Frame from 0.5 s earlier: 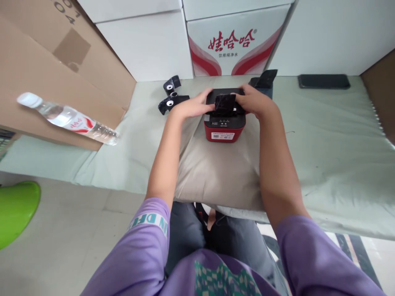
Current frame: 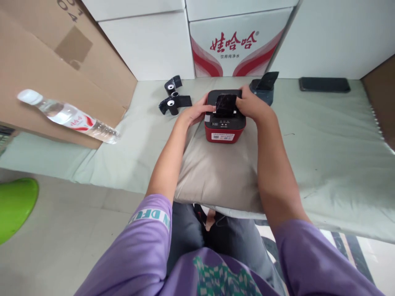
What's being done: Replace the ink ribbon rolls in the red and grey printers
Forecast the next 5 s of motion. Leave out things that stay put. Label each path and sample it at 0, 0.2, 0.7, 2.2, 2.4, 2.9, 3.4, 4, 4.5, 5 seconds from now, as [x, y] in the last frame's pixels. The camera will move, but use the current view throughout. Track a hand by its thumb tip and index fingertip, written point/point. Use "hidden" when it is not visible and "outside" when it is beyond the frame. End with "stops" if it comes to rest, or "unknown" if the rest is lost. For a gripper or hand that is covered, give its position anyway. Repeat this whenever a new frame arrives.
red and black printer: [225, 118] [225, 118] [225, 116] [222, 84] [222, 83] [225, 89] stops
left hand: [218, 109]/[222, 93] [219, 107]/[221, 96] [217, 110]/[212, 112] [221, 105]/[210, 73] [223, 102]/[208, 72] [222, 99]/[212, 82] [218, 101]/[210, 87] [219, 101]/[211, 83] [219, 102]/[210, 86] [220, 102]/[211, 89]
right hand: [227, 97]/[237, 96] [227, 97]/[236, 97] [224, 114]/[229, 113] unknown

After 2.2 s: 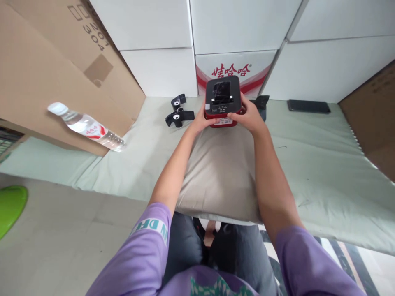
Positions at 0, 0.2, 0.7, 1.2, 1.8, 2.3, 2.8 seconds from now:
small grey printer: [260, 109] [260, 109] [260, 109] [256, 110] [253, 114] [255, 112] [254, 107]
left hand: [222, 120]/[213, 93] [223, 117]/[210, 93] [222, 115]/[213, 101] [218, 117]/[211, 104] [220, 116]/[212, 101] [219, 117]/[211, 104] [220, 118]/[212, 106]

